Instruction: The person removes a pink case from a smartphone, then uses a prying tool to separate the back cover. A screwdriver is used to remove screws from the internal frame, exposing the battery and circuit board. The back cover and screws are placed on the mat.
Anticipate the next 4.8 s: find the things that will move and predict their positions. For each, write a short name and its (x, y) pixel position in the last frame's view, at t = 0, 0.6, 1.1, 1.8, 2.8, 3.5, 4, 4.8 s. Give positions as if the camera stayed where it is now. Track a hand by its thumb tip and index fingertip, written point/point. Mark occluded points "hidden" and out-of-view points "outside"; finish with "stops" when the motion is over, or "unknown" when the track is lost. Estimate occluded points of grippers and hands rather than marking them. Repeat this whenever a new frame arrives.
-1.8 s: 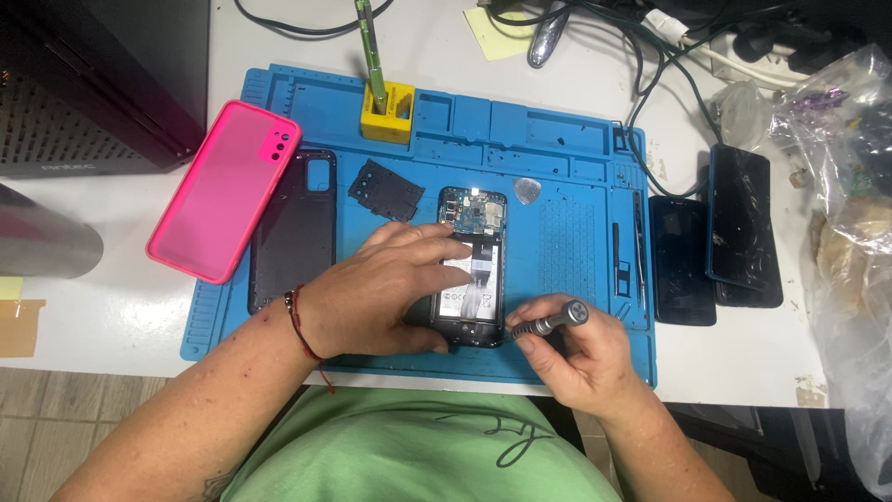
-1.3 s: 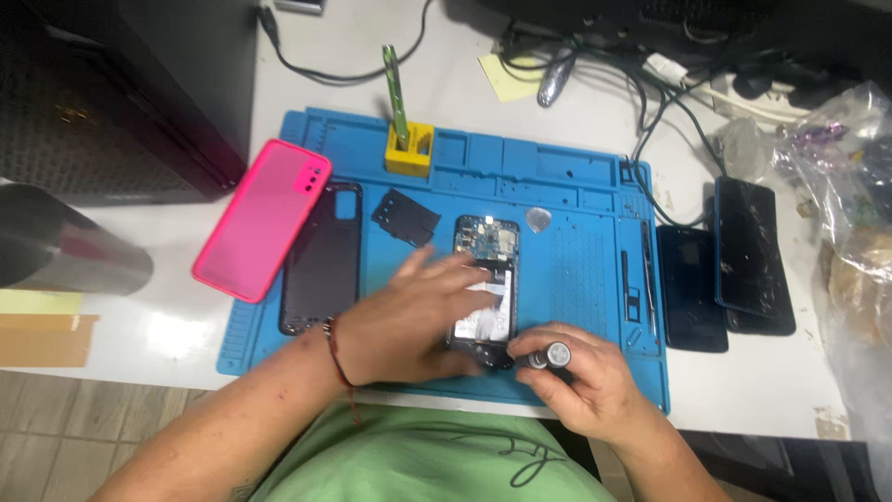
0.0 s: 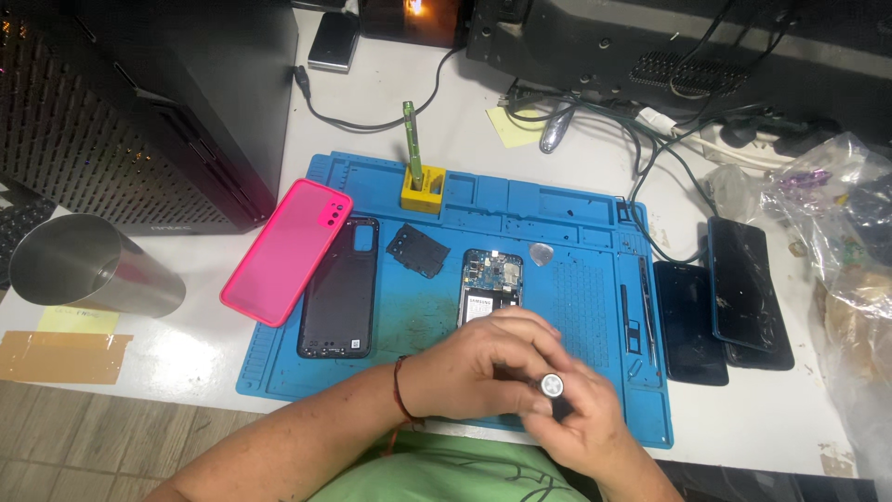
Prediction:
gray metal precision screwdriver: (539, 382) (534, 381) (533, 384) (558, 376) (551, 380) (544, 386) (538, 386) (555, 384)
left hand: (550, 410)/(555, 393) (551, 410)/(531, 387) (554, 420)/(526, 389) (545, 386)/(559, 355) (501, 380)/(512, 390) (518, 392)/(514, 398) (523, 395)/(514, 393) (510, 397)/(515, 396)
right hand: (527, 403)/(529, 369) (519, 405)/(537, 374) (516, 410)/(534, 368) (532, 392)/(533, 364) (528, 391)/(536, 369) (530, 403)/(530, 358) (527, 397)/(531, 374) (528, 394)/(548, 368)

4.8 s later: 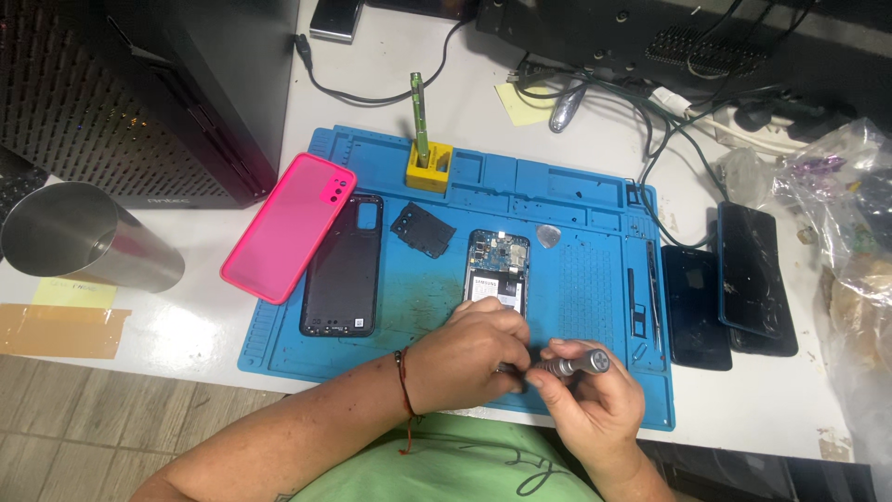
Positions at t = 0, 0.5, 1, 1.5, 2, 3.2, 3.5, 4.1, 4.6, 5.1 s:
gray metal precision screwdriver: (563, 367) (585, 360) (602, 359) (635, 344) (603, 333) (539, 354) (521, 362) (515, 346) (522, 354) (526, 356)
left hand: (517, 379)/(522, 379) (504, 379)/(522, 367) (528, 367)/(524, 369) (543, 292)/(546, 296) (492, 363)/(487, 353) (478, 372)/(477, 362) (489, 366)/(500, 334) (534, 367)/(519, 353) (529, 366)/(543, 355) (520, 366)/(545, 350)
right hand: (535, 376)/(557, 351) (550, 373)/(576, 346) (566, 368)/(595, 343) (598, 349)/(629, 327) (571, 347)/(594, 312) (515, 364)/(524, 342) (498, 373)/(501, 348) (503, 364)/(520, 343) (516, 369)/(505, 341) (514, 366)/(505, 343)

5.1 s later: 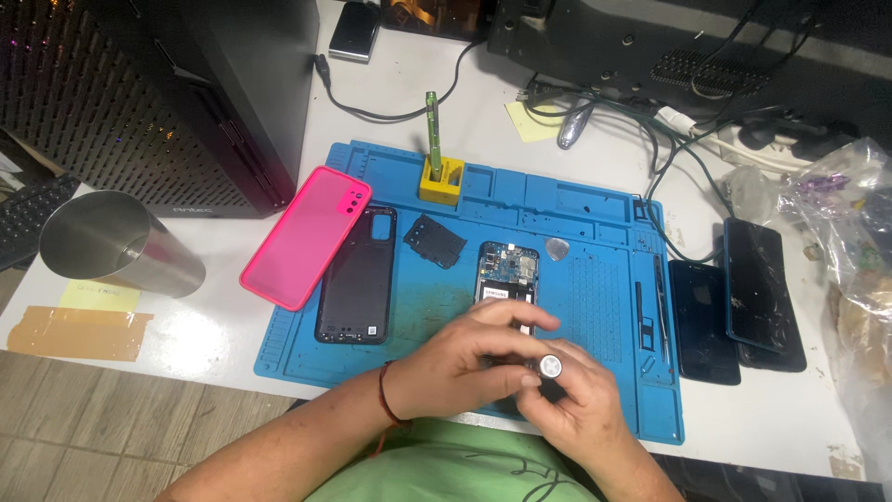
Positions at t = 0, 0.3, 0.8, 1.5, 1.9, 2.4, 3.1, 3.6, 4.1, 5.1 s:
left hand: (530, 374)/(555, 359) (542, 388)/(530, 369) (535, 369)/(549, 362) (546, 387)/(522, 368) (541, 375)/(547, 363) (538, 373)/(563, 365) (532, 366)/(551, 356) (547, 373)/(517, 354) (545, 378)/(538, 363) (541, 384)/(551, 371)

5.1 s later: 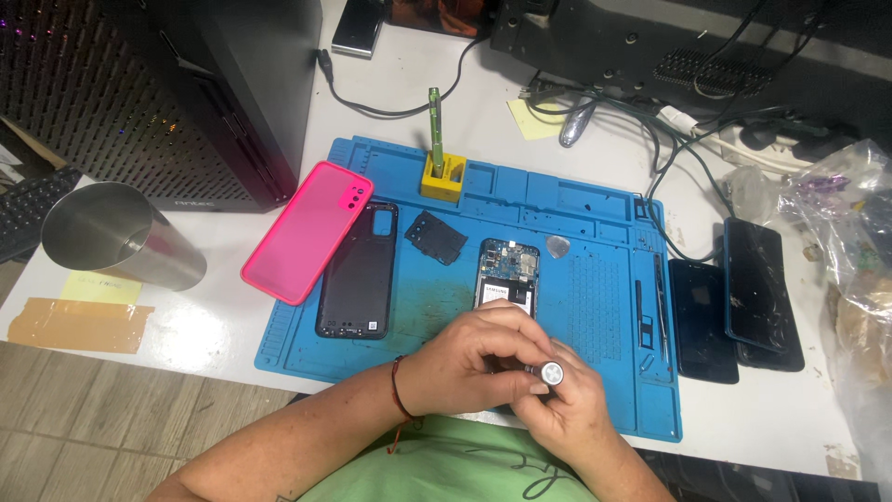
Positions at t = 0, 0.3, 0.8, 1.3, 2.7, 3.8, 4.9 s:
gray metal precision screwdriver: (535, 370) (536, 369) (535, 370) (534, 370) (549, 351) (605, 356) (597, 341)
left hand: (543, 382)/(552, 369) (544, 380)/(553, 370) (545, 384)/(553, 369) (546, 388)/(545, 368) (497, 339)/(513, 329) (511, 357)/(499, 368) (481, 364)/(458, 362)
right hand: (517, 380)/(517, 355) (515, 380)/(519, 357) (517, 384)/(519, 361) (513, 387)/(525, 350) (529, 369)/(525, 343) (573, 364)/(591, 337) (566, 355)/(588, 308)

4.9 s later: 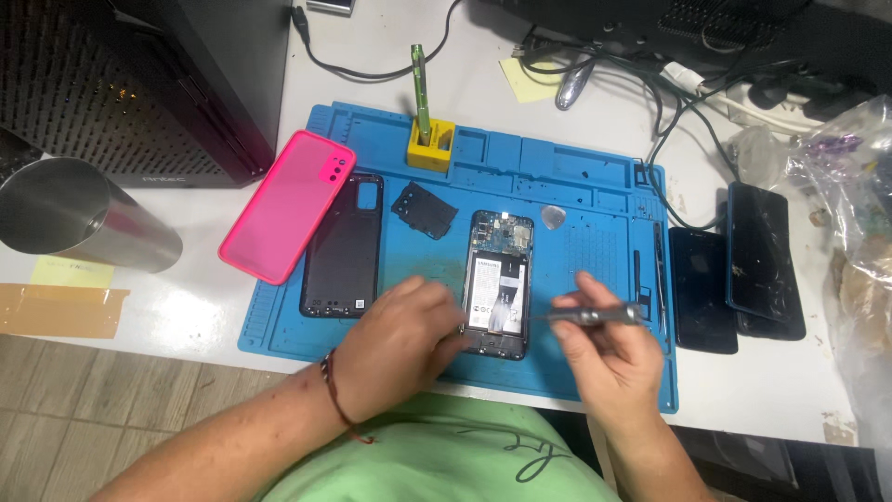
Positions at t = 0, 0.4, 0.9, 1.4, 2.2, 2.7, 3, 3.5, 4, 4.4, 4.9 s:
gray metal precision screwdriver: (591, 315) (520, 315) (517, 326) (511, 328) (501, 327) (502, 330) (504, 329) (503, 325) (498, 327) (498, 330) (504, 331)
left hand: (471, 341)/(447, 340) (459, 352)/(466, 331) (460, 350)/(467, 330) (494, 332)/(513, 307) (516, 343)/(500, 323) (512, 343)/(510, 328) (511, 349)/(523, 322) (516, 343)/(507, 325) (505, 338)/(517, 327) (506, 349)/(515, 326) (520, 356)/(498, 331)
right hand: (559, 330)/(582, 281) (500, 331)/(506, 300) (494, 338)/(500, 312) (493, 339)/(492, 315) (490, 339)/(494, 317) (487, 348)/(487, 319) (491, 342)/(488, 322) (491, 339)/(505, 322) (489, 343)/(485, 314) (485, 345)/(486, 324) (489, 343)/(498, 316)

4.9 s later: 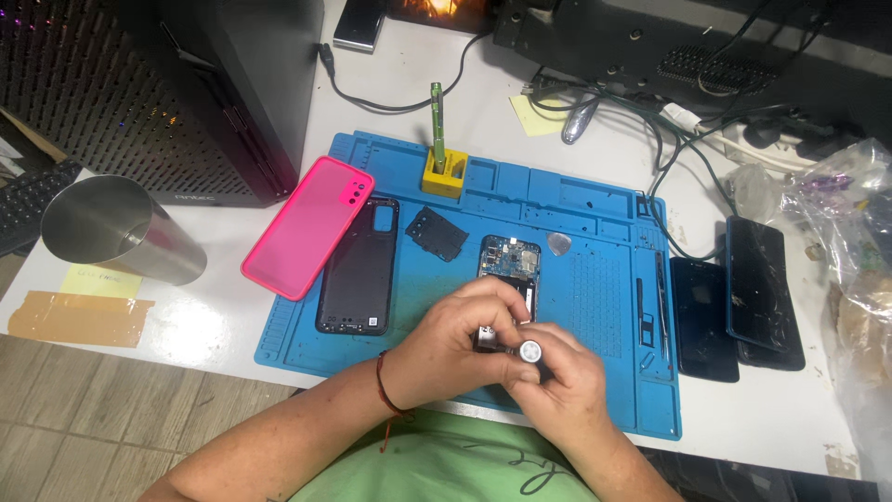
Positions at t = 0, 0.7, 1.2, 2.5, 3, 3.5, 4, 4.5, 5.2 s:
gray metal precision screwdriver: (517, 351) (520, 352) (520, 353) (543, 343) (618, 351) (663, 362) (630, 361) (571, 360) (566, 360)
left hand: (534, 375)/(512, 351) (529, 366)/(522, 351) (524, 360)/(531, 352) (494, 368)/(495, 352) (514, 342)/(506, 352) (546, 309)/(560, 314) (500, 343)/(486, 344) (473, 337)/(467, 332) (475, 342)/(464, 341)
right hand: (501, 363)/(510, 338) (501, 363)/(509, 342) (502, 366)/(506, 342) (521, 356)/(526, 334) (588, 352)/(599, 333) (635, 351)/(652, 337) (604, 359)/(622, 338) (548, 361)/(560, 339) (545, 364)/(556, 341)

